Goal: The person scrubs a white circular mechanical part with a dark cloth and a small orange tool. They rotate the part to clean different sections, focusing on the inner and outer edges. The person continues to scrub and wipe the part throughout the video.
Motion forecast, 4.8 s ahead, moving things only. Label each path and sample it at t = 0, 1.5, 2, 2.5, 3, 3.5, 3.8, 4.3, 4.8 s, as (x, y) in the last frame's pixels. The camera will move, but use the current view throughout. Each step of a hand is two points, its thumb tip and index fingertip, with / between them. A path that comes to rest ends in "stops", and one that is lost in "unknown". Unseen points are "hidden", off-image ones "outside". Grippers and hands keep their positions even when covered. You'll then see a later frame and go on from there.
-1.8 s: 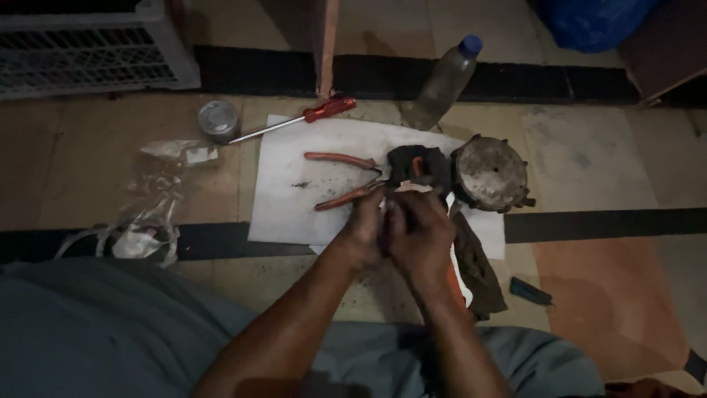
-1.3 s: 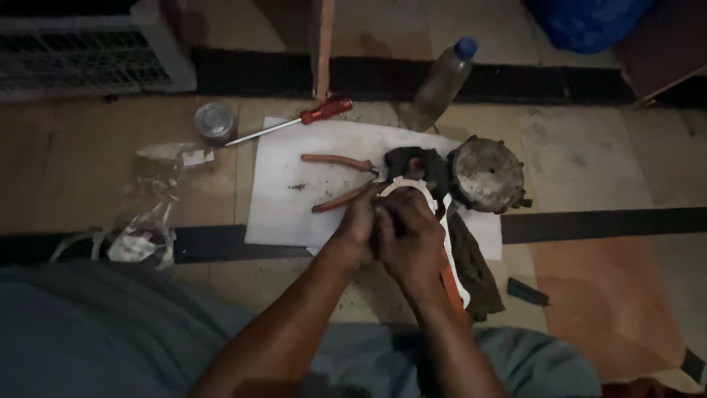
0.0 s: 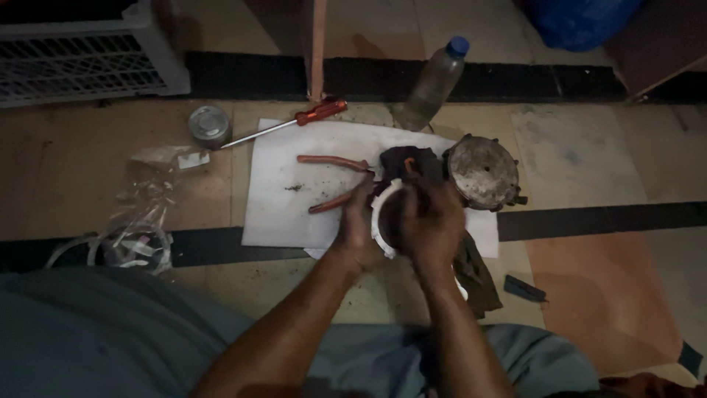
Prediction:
white toothed clutch plate ring: (398, 218) (392, 204) (405, 221) (402, 227) (404, 223) (401, 218) (404, 224) (403, 224) (403, 217)
left hand: (368, 178)/(407, 183) (356, 161)/(412, 164) (382, 175)/(423, 186) (390, 184)/(420, 197) (390, 180)/(422, 189) (379, 168)/(421, 181) (378, 174)/(425, 194) (379, 175)/(419, 187) (377, 176)/(413, 191)
right hand: (405, 192)/(407, 179) (433, 192)/(439, 186) (412, 191)/(416, 184) (406, 198)/(408, 188) (410, 197)/(412, 179) (403, 200)/(404, 190) (413, 195)/(413, 186) (406, 199)/(409, 188) (401, 200)/(401, 193)

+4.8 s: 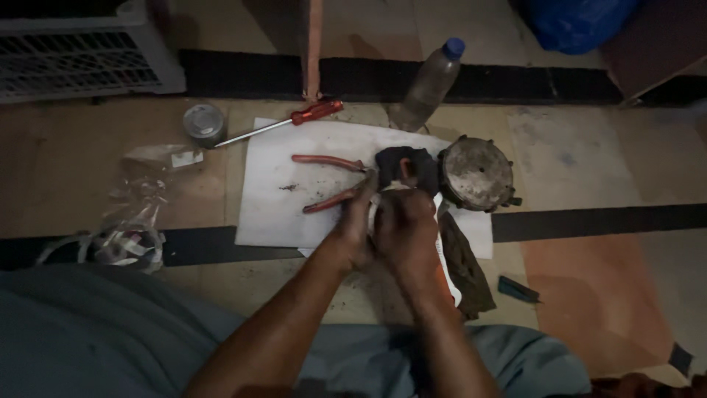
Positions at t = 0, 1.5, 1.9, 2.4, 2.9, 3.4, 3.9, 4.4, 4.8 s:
white toothed clutch plate ring: (395, 217) (382, 198) (385, 219) (389, 215) (396, 216) (397, 213) (396, 220) (402, 211) (387, 207)
left hand: (369, 175)/(406, 190) (355, 166)/(393, 170) (353, 158)/(405, 191) (361, 173)/(410, 184) (377, 190)/(405, 189) (376, 180)/(410, 185) (368, 192)/(396, 190) (366, 182)/(401, 181) (358, 175)/(398, 178)
right hand: (392, 200)/(392, 192) (372, 214)/(378, 202) (413, 200)/(419, 200) (420, 195)/(425, 188) (387, 200)/(396, 192) (380, 205)/(385, 197) (384, 207)/(386, 202) (374, 207)/(378, 200) (368, 217)/(371, 205)

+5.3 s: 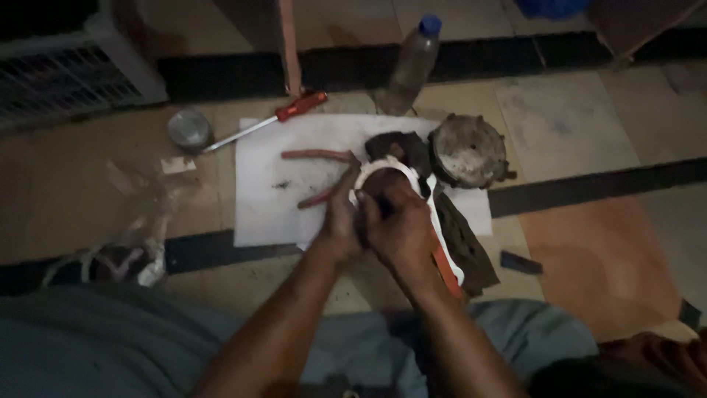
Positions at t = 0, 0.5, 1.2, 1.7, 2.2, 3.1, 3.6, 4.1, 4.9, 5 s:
white toothed clutch plate ring: (386, 193) (367, 176) (382, 188) (384, 191) (374, 185) (364, 182) (380, 182) (345, 172) stops
orange hacksaw blade: (441, 260) (441, 260) (441, 260) (441, 260) (441, 260) (441, 260) (441, 260) (408, 187) (421, 187) (429, 180)
left hand: (347, 157)/(395, 160) (312, 139)/(381, 135) (326, 140)/(394, 151) (333, 145)/(389, 163) (326, 146)/(383, 158) (329, 135)/(386, 142) (360, 150)/(385, 147) (307, 140)/(349, 122) (298, 130)/(355, 126) (301, 133)/(353, 128)
right hand: (361, 201)/(366, 190) (356, 217)/(358, 208) (353, 213)/(356, 203) (357, 209)/(357, 201) (353, 207)/(353, 197) (361, 212)/(362, 201) (392, 176)/(399, 168) (406, 191)/(417, 175) (404, 173)/(422, 152) (416, 161)/(432, 142)

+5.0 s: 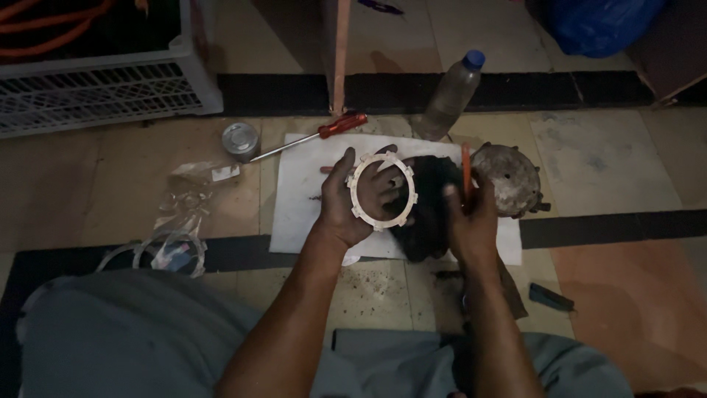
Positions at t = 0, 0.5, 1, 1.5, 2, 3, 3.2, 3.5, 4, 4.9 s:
white toothed clutch plate ring: (382, 191) (379, 175) (381, 168) (388, 167) (387, 169) (395, 168) (388, 169) (391, 168) (392, 169) (398, 170)
orange hacksaw blade: (467, 205) (403, 256) (396, 249) (388, 242) (390, 243) (390, 238) stops
left hand: (347, 151)/(394, 150) (332, 148)/(377, 131) (337, 145)/(371, 118) (334, 142)/(385, 127) (333, 137)/(389, 125) (341, 142)/(396, 130) (331, 143)/(393, 132) (335, 147)/(388, 133) (336, 147)/(389, 137) (343, 140)/(402, 134)
right hand: (453, 186)/(469, 169) (367, 232)/(365, 206) (369, 223)/(364, 194) (368, 224)/(369, 195) stops

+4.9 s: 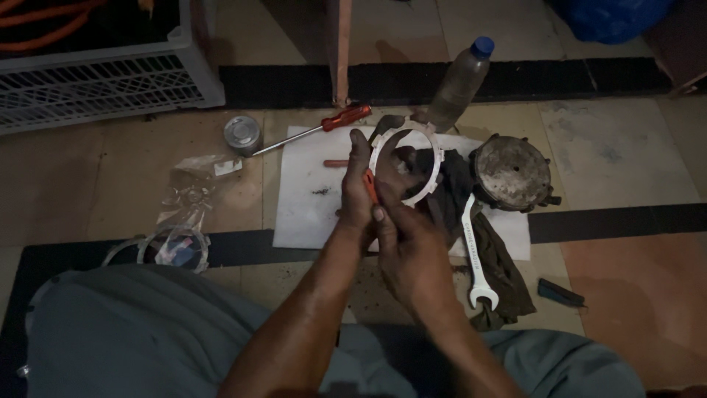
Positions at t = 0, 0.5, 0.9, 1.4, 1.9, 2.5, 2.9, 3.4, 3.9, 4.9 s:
white toothed clutch plate ring: (404, 163) (396, 162) (398, 161) (400, 174) (431, 219) (430, 232) (431, 233) (432, 232) (429, 234) (427, 239)
orange hacksaw blade: (398, 234) (396, 237) (403, 240) (465, 234) (543, 212) (541, 204) (547, 200) (548, 199) (539, 206) (536, 204)
left hand: (348, 132)/(408, 125) (336, 131)/(398, 120) (340, 133)/(394, 123) (353, 133)/(406, 129) (411, 162)/(458, 185) (421, 172)/(460, 214) (429, 172)/(466, 212) (427, 174)/(461, 220) (430, 173)/(459, 213) (425, 178)/(454, 211)
right hand: (377, 215)/(378, 185) (377, 215)/(377, 188) (383, 216)/(379, 189) (431, 194)/(428, 170) (450, 188)/(449, 169) (450, 193)/(450, 176) (449, 195)/(450, 183) (449, 193)/(451, 181) (447, 195)/(450, 182) (443, 198)/(445, 184)

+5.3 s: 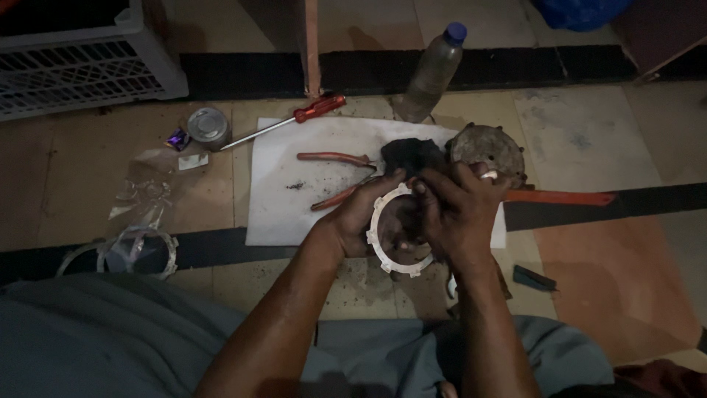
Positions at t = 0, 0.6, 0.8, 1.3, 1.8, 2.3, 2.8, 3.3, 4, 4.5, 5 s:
white toothed clutch plate ring: (402, 229) (401, 230) (403, 230) (400, 226) (403, 230) (402, 229) (400, 226) (399, 224) (402, 187) (393, 189) (387, 186)
orange hacksaw blade: (515, 195) (516, 195) (516, 196) (515, 200) (512, 199) (512, 199) (518, 198) (517, 198) (460, 233) (460, 226) (454, 244)
left hand: (397, 167)/(428, 200) (398, 168)/(424, 197) (402, 169)/(427, 203) (398, 163)/(433, 205) (404, 166)/(434, 207) (401, 169)/(428, 209) (395, 165)/(429, 201) (397, 163)/(428, 191) (370, 157)/(404, 152) (365, 155)/(401, 138) (355, 159)/(383, 132)
right hand: (419, 190)/(419, 176) (419, 191)/(421, 176) (420, 194)/(419, 177) (419, 188)/(422, 174) (421, 192)/(421, 176) (418, 191)/(421, 175) (419, 191)/(421, 175) (425, 187)/(426, 174) (389, 198)/(394, 175) (381, 204)/(384, 181) (376, 205)/(379, 180)

